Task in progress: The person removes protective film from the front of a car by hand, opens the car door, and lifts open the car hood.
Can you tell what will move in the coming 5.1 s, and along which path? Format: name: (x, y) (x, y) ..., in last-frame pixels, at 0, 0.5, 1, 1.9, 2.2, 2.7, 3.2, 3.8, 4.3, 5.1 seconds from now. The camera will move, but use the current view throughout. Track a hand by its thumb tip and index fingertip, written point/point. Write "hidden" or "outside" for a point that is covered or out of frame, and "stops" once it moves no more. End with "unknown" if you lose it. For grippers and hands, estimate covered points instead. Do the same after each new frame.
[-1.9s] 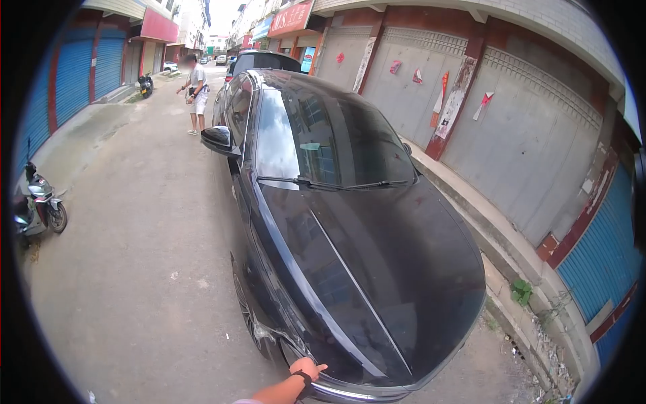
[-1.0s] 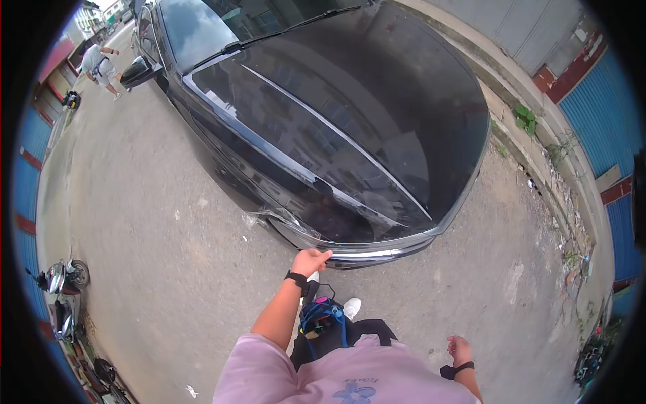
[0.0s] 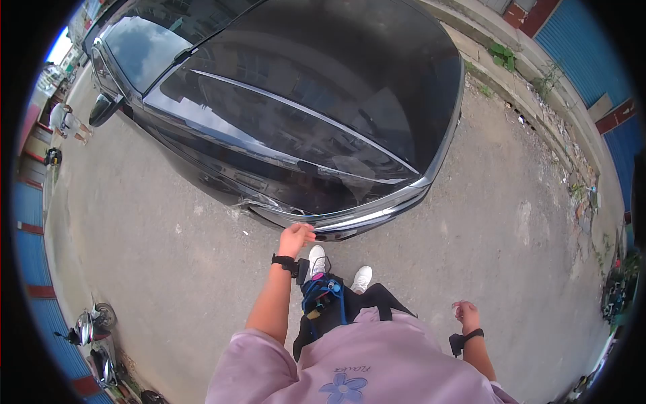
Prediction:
left hand: (309, 224)/(314, 231) (306, 208)/(307, 217) (305, 216)/(308, 221) (307, 209)/(310, 215) (303, 213)/(308, 219) (308, 209)/(306, 217) (319, 194)/(317, 204) (290, 201)/(292, 211) (286, 204)/(290, 211) (275, 194)/(278, 202)
right hand: (462, 303)/(456, 307) (459, 312)/(452, 316) (460, 315)/(454, 318) (453, 317)/(447, 321) (456, 308)/(449, 311) (449, 322)/(442, 325) (450, 307)/(443, 310) (393, 254)/(386, 259) (295, 200)/(293, 213) (285, 184)/(290, 203)

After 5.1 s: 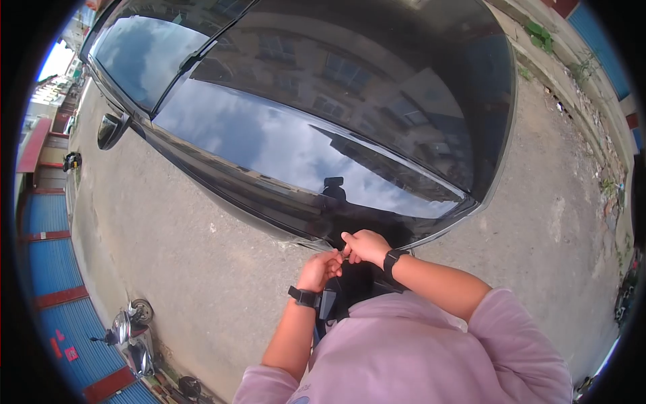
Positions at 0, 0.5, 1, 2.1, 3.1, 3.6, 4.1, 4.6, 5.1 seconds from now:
clear protective film: (311, 243) (299, 245) (287, 243) (289, 244) (289, 244) (289, 244) hidden hidden hidden
left hand: (334, 249)/(339, 260) (317, 261)/(323, 274) (287, 233)/(297, 247) (279, 303)/(292, 304) (265, 281)/(265, 268) (255, 244)/(256, 243) (426, 255)/(430, 245) (576, 254)/(573, 250) (606, 174)/(604, 172)
right hand: (344, 235)/(350, 253) (310, 239)/(314, 250) (296, 247)/(302, 255) (276, 301)/(270, 298) (338, 299)/(332, 288) (460, 326)/(460, 327) (494, 336)/(491, 337) (547, 308)/(544, 308) (541, 326)/(538, 328)

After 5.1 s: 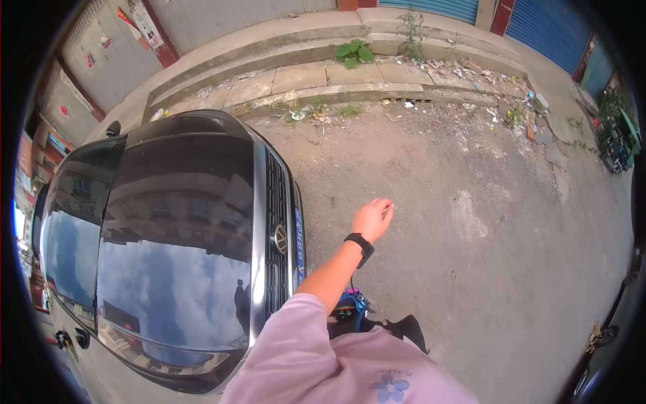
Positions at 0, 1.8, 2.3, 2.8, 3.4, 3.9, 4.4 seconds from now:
left hand: (390, 207)/(388, 207) (309, 142)/(311, 143) (273, 104)/(275, 106) (210, 92)/(210, 94) (166, 87)/(167, 88) (141, 100)/(141, 101) (124, 110)/(124, 110)
right hand: (452, 385)/(451, 386) (367, 50)/(368, 53) (294, 57)/(295, 58) (284, 55)/(286, 54) (182, 79)/(183, 80) (193, 79)/(194, 80) (171, 96)/(171, 97)

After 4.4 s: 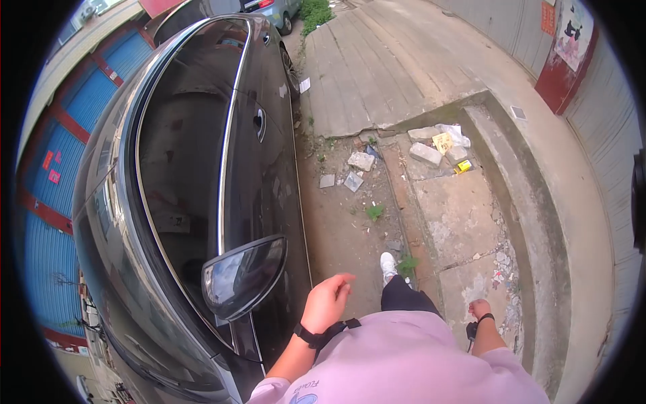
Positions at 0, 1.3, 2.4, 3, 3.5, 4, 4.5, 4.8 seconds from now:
black car driver's door: (230, 217) (231, 128) (218, 130) (228, 78) (254, 41) (254, 21) (275, 51) (309, 96)
left hand: (347, 288)/(352, 280) (265, 110)/(265, 120) (264, 104)/(263, 116) (286, 104)/(284, 109) (305, 50)/(300, 55) (336, 25)/(340, 25) (397, 24)/(404, 28) (448, 43)/(453, 47)
right hand: (473, 302)/(470, 305) (392, 108)/(392, 112) (243, 32)/(244, 33) (205, 27)/(192, 31) (247, 20)/(242, 19) (268, 17)/(270, 12) (233, 53)/(231, 56) (232, 61)/(231, 64)

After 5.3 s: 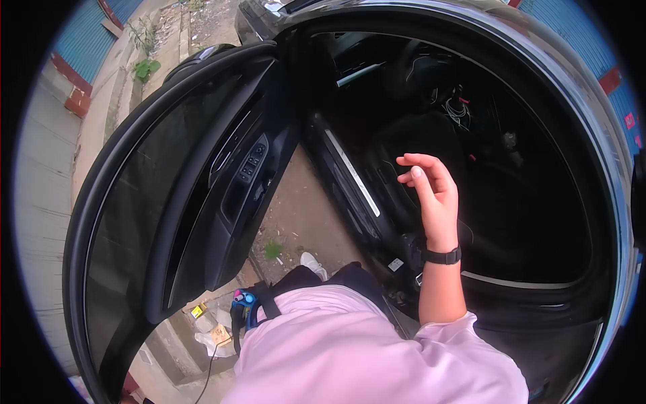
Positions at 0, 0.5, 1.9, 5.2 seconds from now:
left hand: (122, 392)/(118, 392) (157, 356)/(160, 357) unknown
right hand: (422, 174)/(416, 161) (355, 86)/(351, 85) unknown

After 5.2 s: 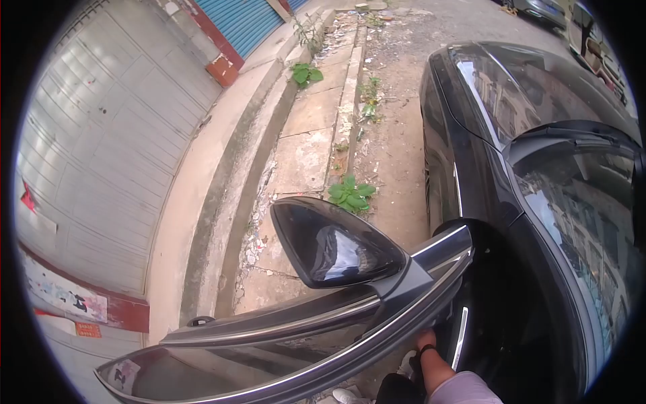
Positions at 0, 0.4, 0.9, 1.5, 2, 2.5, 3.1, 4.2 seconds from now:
black car driver's door: (298, 323) (212, 344) (159, 378) (152, 379) (126, 359) (114, 358) (109, 377) outside
left hand: outside/(178, 401) (152, 381)/(178, 390) outside outside outside (104, 370)/(106, 371) (91, 342)/(93, 344) (95, 297)/(98, 298)
right hand: (418, 333)/(424, 331) (341, 399)/(341, 395) outside (108, 390)/(94, 380) (93, 363)/(85, 353) (89, 361)/(82, 350) unknown

